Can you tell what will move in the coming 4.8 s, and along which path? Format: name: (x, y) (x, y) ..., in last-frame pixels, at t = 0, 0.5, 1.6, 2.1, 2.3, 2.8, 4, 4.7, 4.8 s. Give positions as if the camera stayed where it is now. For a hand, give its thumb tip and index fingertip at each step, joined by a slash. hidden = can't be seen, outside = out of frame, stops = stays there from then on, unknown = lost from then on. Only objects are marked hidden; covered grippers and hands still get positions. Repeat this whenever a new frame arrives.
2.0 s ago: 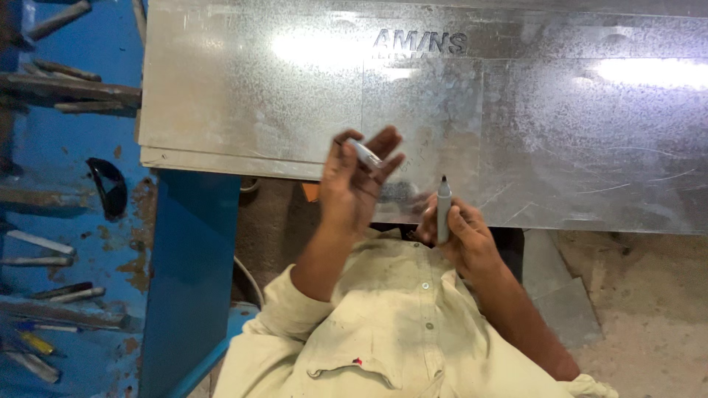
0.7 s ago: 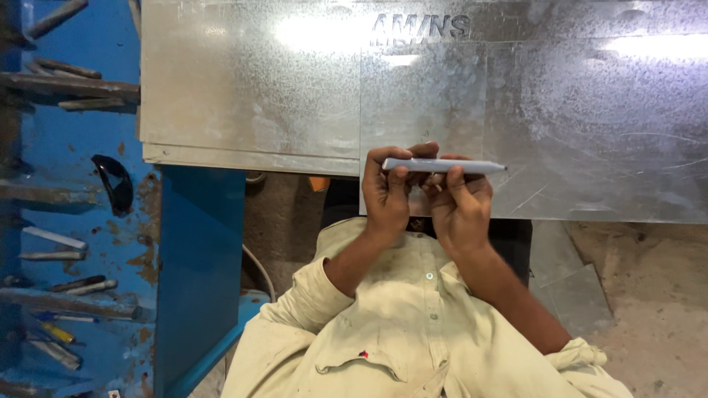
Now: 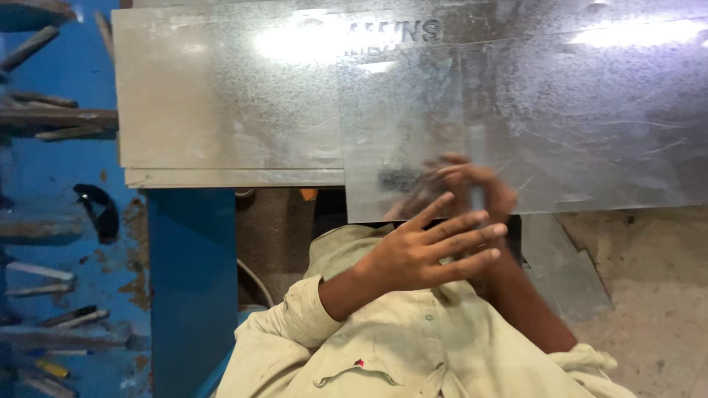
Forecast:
grey marker pen: (477, 201) (498, 204) (594, 165) (529, 74) (526, 71) (536, 59) (485, 85) (451, 152) (450, 148)
small rectangular metal plate: (405, 135) (417, 127) (422, 128) (422, 128) (422, 128) (422, 128) (422, 128) (403, 133) (402, 130)
left hand: (469, 256)/(479, 240) (353, 223)/(341, 195) (376, 215)/(343, 181) (449, 200)/(453, 117) (448, 200)/(452, 118) (448, 196)/(478, 101) (436, 223)/(458, 189) (354, 191)/(349, 190) (349, 188)/(350, 190)
right hand: (454, 183)/(458, 168) (454, 226)/(469, 189) (618, 165)/(586, 134) (515, 52)/(508, 47) (498, 56)/(502, 49) (516, 39)/(516, 24) (478, 71)/(475, 57) (432, 148)/(440, 118) (431, 145)/(440, 117)

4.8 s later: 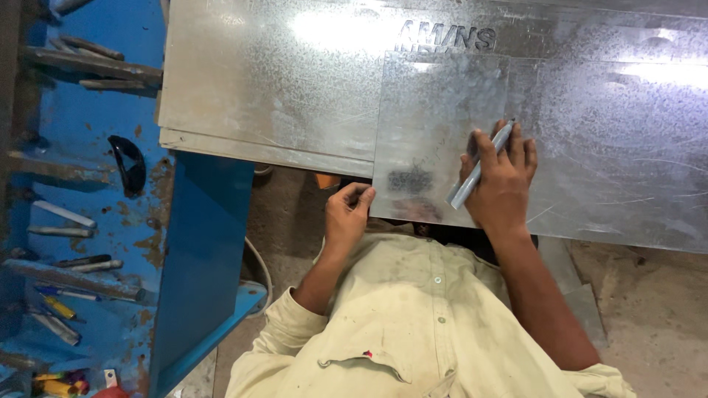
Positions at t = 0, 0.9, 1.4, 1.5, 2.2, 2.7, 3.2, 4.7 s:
grey marker pen: (483, 164) (498, 191) (570, 194) (587, 194) (554, 192) (507, 232) (498, 226) (537, 233)
small rectangular metal plate: (440, 140) (433, 139) (504, 137) (512, 131) (445, 148) (454, 137) (443, 133) (455, 126)
left hand: (373, 190)/(373, 191) (421, 208)/(412, 208) (527, 231)/(509, 198) (529, 239)/(518, 198) (396, 227)/(381, 194) (375, 216)/(378, 200) (375, 212)/(371, 204) (381, 212)/(352, 183)
right hand: (463, 158)/(477, 131) (452, 174)/(475, 119) (502, 166)/(518, 114) (523, 162)/(543, 107) (532, 172)/(544, 152) (481, 232)/(487, 207) (472, 226)/(478, 201) (508, 225)/(514, 205)

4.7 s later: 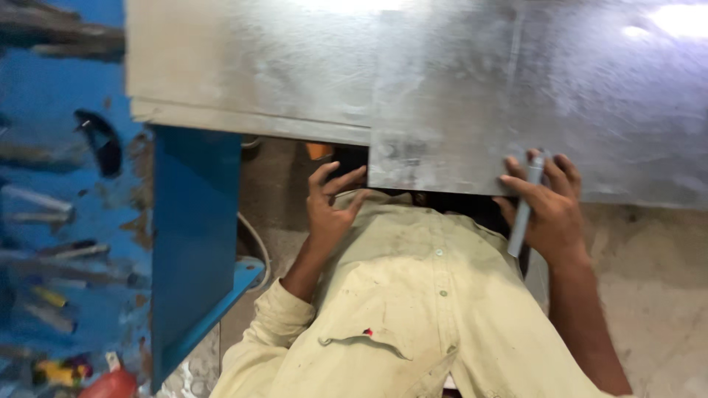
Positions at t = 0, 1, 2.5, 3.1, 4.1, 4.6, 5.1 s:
grey marker pen: (527, 205) (514, 215) (573, 35) (572, 57) (551, 211) (590, 216) (599, 222)
long galvanized metal sheet: (553, 106) (553, 106) (553, 106) (553, 106) (553, 106) (553, 106) (537, 122)
left hand: (369, 192)/(336, 163) (369, 190)/(348, 175) (455, 187)/(484, 100) (457, 188)/(484, 101) (451, 175)/(483, 97) (452, 169)/(481, 98) (374, 196)/(378, 199)
right hand: (497, 199)/(503, 177) (490, 193)/(497, 193) (540, 18)/(543, 16) (540, 37)/(541, 36) (522, 184)/(528, 178) (562, 179)/(562, 169) (602, 198)/(598, 195)

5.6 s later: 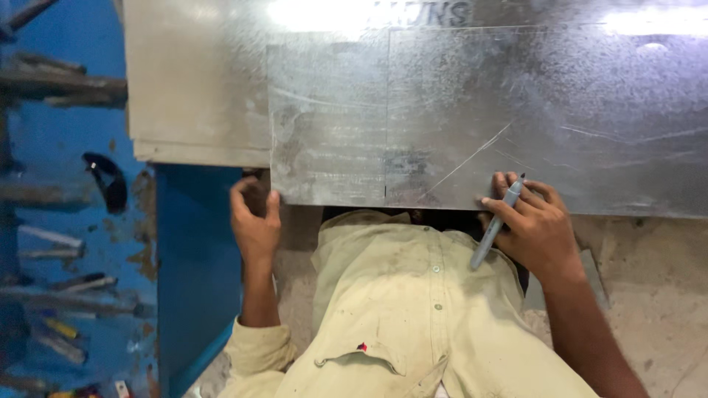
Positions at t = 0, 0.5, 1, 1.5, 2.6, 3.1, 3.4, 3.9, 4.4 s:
grey marker pen: (498, 221) (498, 216) (500, 211) (511, 235) (512, 215) (512, 215) (513, 216) (525, 225) (527, 224)
small rectangular metal plate: (329, 125) (357, 130) (446, 126) (463, 126) (459, 117) stops
left hand: (274, 193)/(254, 182) (364, 147)/(312, 116) (400, 184)/(375, 135) (398, 230)/(376, 173) (392, 206)/(389, 182) (391, 206)/(387, 185) (390, 206)/(387, 184) (390, 209)/(377, 170) (391, 207)/(375, 174)
right hand: (486, 218)/(493, 205) (460, 222)/(485, 185) (471, 209)/(490, 182) (485, 226)/(507, 209) (480, 212)/(501, 188) (481, 211)/(503, 189) (489, 213)/(504, 188) (507, 213)/(513, 197) (509, 213)/(513, 198)

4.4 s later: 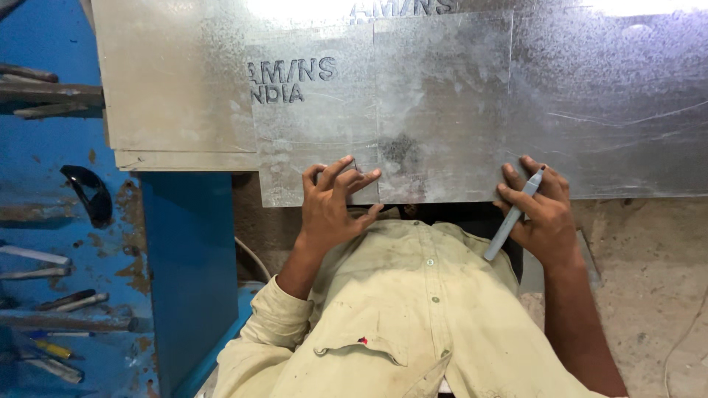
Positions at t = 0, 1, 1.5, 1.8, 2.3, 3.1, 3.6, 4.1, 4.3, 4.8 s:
grey marker pen: (514, 213) (511, 212) (515, 208) (520, 206) (575, 206) (560, 43) (556, 52) (552, 52) stops
left hand: (380, 203)/(363, 171) (376, 202)/(371, 170) (377, 205)/(372, 170) (379, 200)/(370, 167) (383, 214)/(352, 167) (436, 174)/(457, 108) (436, 156)/(455, 102) stops
right hand: (497, 203)/(501, 188) (495, 201)/(499, 186) (496, 202)/(501, 183) (502, 204)/(504, 182) (547, 192)/(551, 172) (526, 28)/(527, 28) (525, 37)/(520, 38) (524, 35)/(522, 34) (527, 25)/(526, 31) (529, 27)/(532, 39)

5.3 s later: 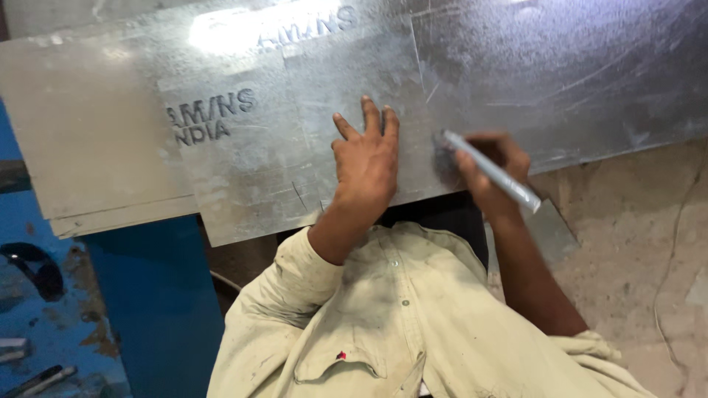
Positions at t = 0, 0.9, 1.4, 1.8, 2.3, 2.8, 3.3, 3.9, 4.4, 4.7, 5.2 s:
grey marker pen: (490, 170) (489, 206) (494, 206) (525, 197) (558, 227) (544, 195) (477, 222) (457, 208) (468, 200) (435, 232) (430, 211)
small rectangular metal plate: (363, 119) (363, 119) (363, 119) (363, 119) (363, 119) (363, 119) (363, 119) (301, 150) (422, 119) (400, 137) (380, 130)
long galvanized metal sheet: (454, 102) (454, 102) (454, 102) (454, 102) (349, 146) (347, 140) (335, 148) (298, 158) stops
left hand: (376, 166)/(384, 109) (379, 162)/(382, 105) (376, 164)/(382, 106) (383, 184)/(382, 108) (197, 252)/(195, 252) (210, 238)/(197, 229) (103, 258)/(73, 274) (299, 155)/(261, 152) (289, 196)/(271, 171) (336, 236)/(310, 182) (341, 237)/(324, 182)
right hand: (461, 149)/(468, 140) (459, 182)/(462, 180) (459, 183)/(463, 182) (501, 164)/(506, 152) (426, 137)/(442, 114) (495, 158)/(501, 141) (447, 217)/(466, 204) (421, 204)/(445, 189) (451, 197)/(458, 184) (418, 223)/(424, 216) (417, 214)/(414, 201)

